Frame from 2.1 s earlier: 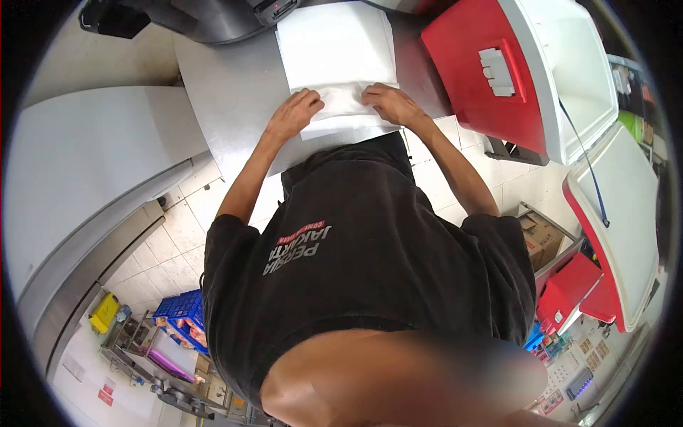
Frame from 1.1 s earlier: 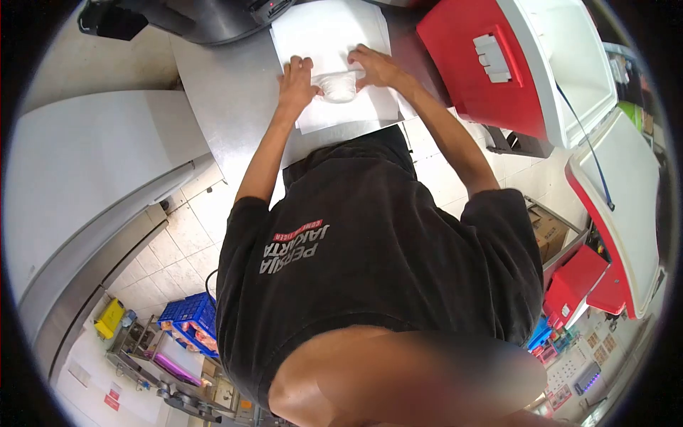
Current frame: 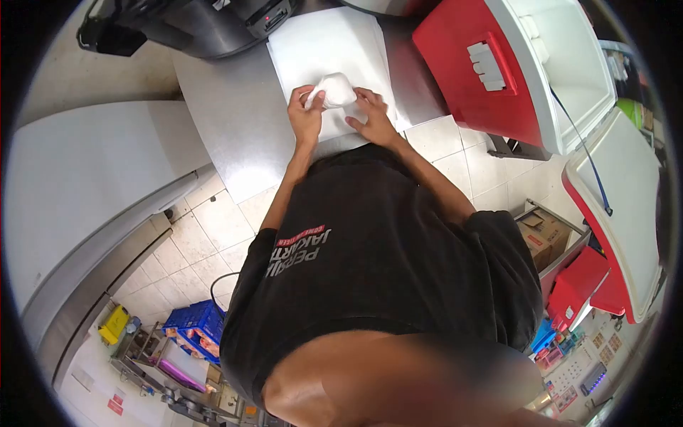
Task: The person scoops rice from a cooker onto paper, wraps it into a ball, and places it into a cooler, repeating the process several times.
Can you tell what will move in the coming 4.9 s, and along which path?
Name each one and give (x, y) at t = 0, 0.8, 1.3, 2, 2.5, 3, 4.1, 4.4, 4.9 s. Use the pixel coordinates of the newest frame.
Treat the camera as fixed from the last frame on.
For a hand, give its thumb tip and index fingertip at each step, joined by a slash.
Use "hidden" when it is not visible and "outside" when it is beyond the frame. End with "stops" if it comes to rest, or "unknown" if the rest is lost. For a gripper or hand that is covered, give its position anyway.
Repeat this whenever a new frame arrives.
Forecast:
white paper rice wrapper: (335, 91) (342, 72) outside (497, 98) (490, 97) hidden hidden hidden hidden
left hand: (325, 90)/(317, 85) (334, 56)/(299, 34) (360, 93)/(357, 82) (351, 79)/(350, 77) (352, 76)/(351, 75) outside outside stops
right hand: (347, 118)/(351, 92) (330, 102)/(328, 72) (530, 0)/outside (500, 100)/(492, 101) (505, 95)/(508, 101) outside outside outside outside

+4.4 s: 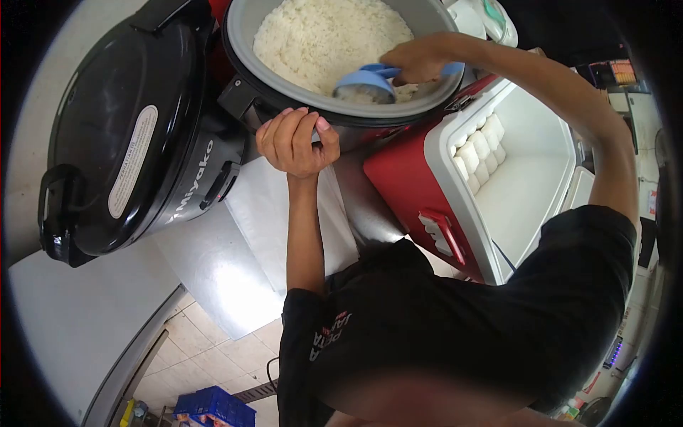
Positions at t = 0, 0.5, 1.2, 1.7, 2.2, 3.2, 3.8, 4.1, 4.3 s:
blue plastic rice scoop: (371, 81) (338, 34) (291, 37) outside (329, 211) (317, 223) (306, 226) hidden hidden
white paper rice wrapper: (272, 219) (272, 219) (272, 219) (272, 219) (272, 219) (295, 227) stops
left hand: (319, 114)/(313, 111) (320, 115)/(312, 112) (318, 116)/(312, 112) (320, 119)/(311, 111) (301, 264)/(297, 256) (306, 275)/(319, 257) (303, 274)/(314, 258) (300, 273)/(315, 260) unknown
right hand: (406, 84)/(406, 74) (354, 42)/(360, 48) (302, 53)/(317, 53) (315, 2)/(307, 23) (301, 210)/(275, 235) (330, 235)/(328, 245) (327, 245)/(323, 225) (406, 171)/(430, 118) unknown

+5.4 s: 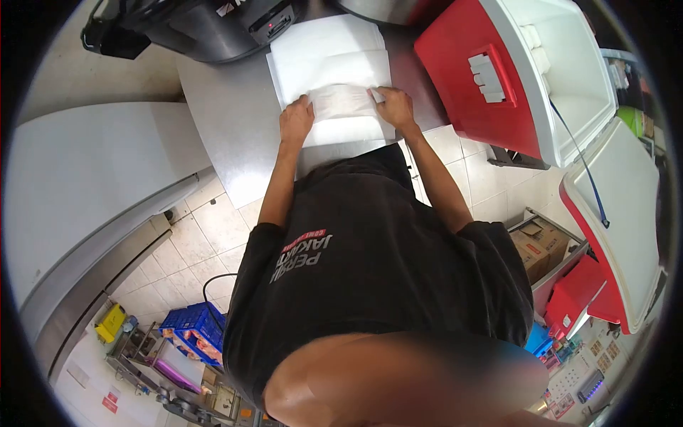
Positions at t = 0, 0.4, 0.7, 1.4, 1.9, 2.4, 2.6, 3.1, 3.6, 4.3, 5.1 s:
left hand: (309, 98)/(303, 100) (351, 120)/(354, 100) (343, 109)/(345, 91) (311, 115)/(318, 113) (315, 114)/(318, 110) (318, 97)/(318, 82) (318, 99)/(315, 93) (325, 93)/(318, 86) (341, 92)/(339, 87) (336, 105)/(332, 97) (360, 105)/(357, 91)
right hand: (372, 92)/(378, 90) (349, 64)/(350, 46) (359, 84)/(354, 78) (380, 106)/(372, 102) (368, 108)/(364, 99) (359, 94)/(354, 78) (360, 95)/(359, 88) (359, 116)/(358, 98) (341, 91)/(345, 74) (340, 104)/(340, 96) outside

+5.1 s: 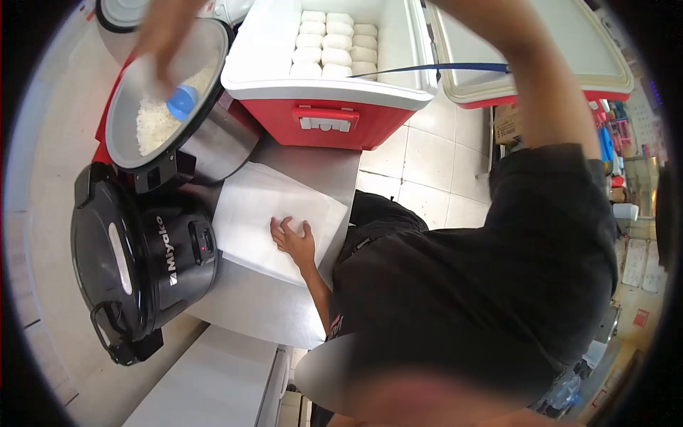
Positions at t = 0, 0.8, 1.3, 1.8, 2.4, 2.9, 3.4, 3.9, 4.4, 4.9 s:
blue plastic rice scoop: (181, 100) (181, 100) (181, 100) (181, 100) (192, 104) (162, 66) (180, 134) (152, 119) (164, 138) (152, 108)
white paper rice wrapper: (147, 77) (376, 109) (377, 110) (377, 114) hidden hidden hidden hidden hidden hidden
left hand: (303, 221)/(291, 216) (285, 215)/(279, 213) (282, 217)/(278, 214) unknown
right hand: (192, 99)/(176, 73) (357, 96)/(367, 97) (360, 104)/(375, 90) unknown

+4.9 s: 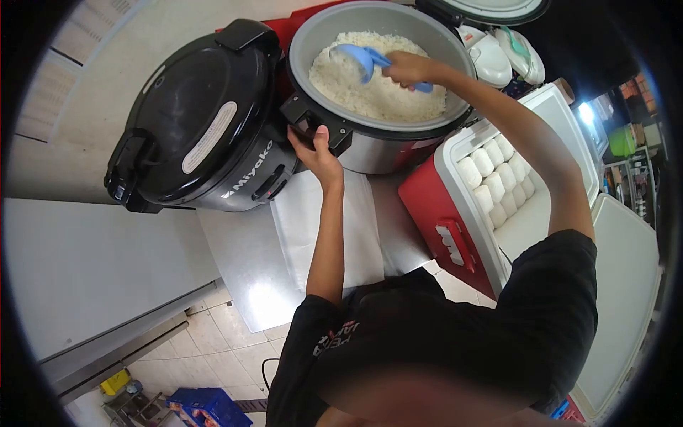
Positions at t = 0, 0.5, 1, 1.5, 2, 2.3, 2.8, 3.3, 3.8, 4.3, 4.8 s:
blue plastic rice scoop: (363, 60) (337, 88) (371, 98) (416, 52) (321, 183) (346, 247) (316, 238) hidden hidden hidden hidden
white paper rice wrapper: (315, 230) (315, 230) (315, 230) (315, 230) (315, 230) (315, 230) (324, 231) (326, 228) (324, 228) (333, 251) (333, 248)
left hand: (320, 123)/(295, 115) (320, 125)/(292, 119) (320, 124)/(293, 115) (321, 138)/(299, 127) (333, 278)/(337, 267) (334, 276)/(334, 267) (328, 270)/(328, 264) (308, 278)/(313, 265) (297, 267)/(301, 258) (298, 264)/(298, 260) (299, 257)/(295, 254)
right hand: (385, 75)/(383, 74) (365, 100)/(369, 105) (409, 105)/(406, 102) (372, 26)/(364, 35) (347, 206)/(339, 228) (356, 254)/(355, 240) (336, 244)/(329, 224) (378, 127)/(392, 85) (357, 257)/(347, 241) (362, 247)/(368, 254) (354, 246)/(361, 239)

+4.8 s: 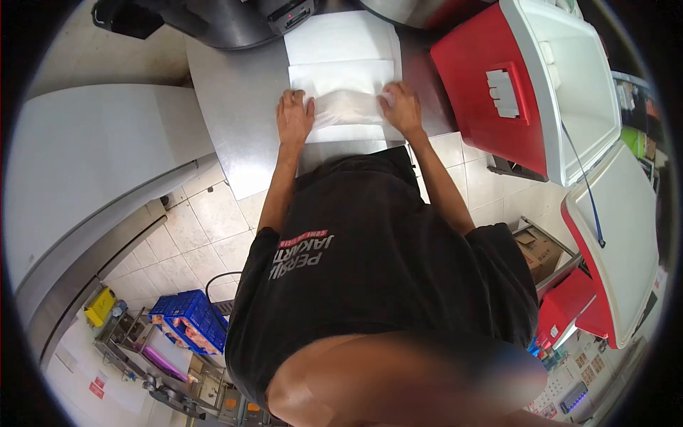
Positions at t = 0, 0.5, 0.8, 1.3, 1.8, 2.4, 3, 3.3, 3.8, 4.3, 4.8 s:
white paper rice wrapper: (346, 102) (347, 103) (345, 109) (343, 114) (341, 104) (334, 108) (343, 97) (357, 84) (349, 63) (469, 95) (516, 118)
left hand: (309, 99)/(304, 95) (345, 114)/(349, 94) (316, 107)/(325, 101) (312, 125)/(321, 118) (318, 108)/(321, 95) (325, 114)/(320, 109) (344, 104)/(338, 96) (349, 98)/(345, 87) (344, 71)/(331, 56) (349, 97)/(339, 76) (354, 107)/(352, 86)
right hand: (377, 94)/(385, 88) (358, 83)/(360, 77) (373, 110)/(370, 111) (371, 122)/(367, 118) (359, 104)/(361, 82) (358, 120)/(358, 109) (348, 119)/(360, 97) (355, 102)/(368, 83) (362, 88)/(371, 49) (575, 55)/(569, 35) (522, 116)/(517, 107)

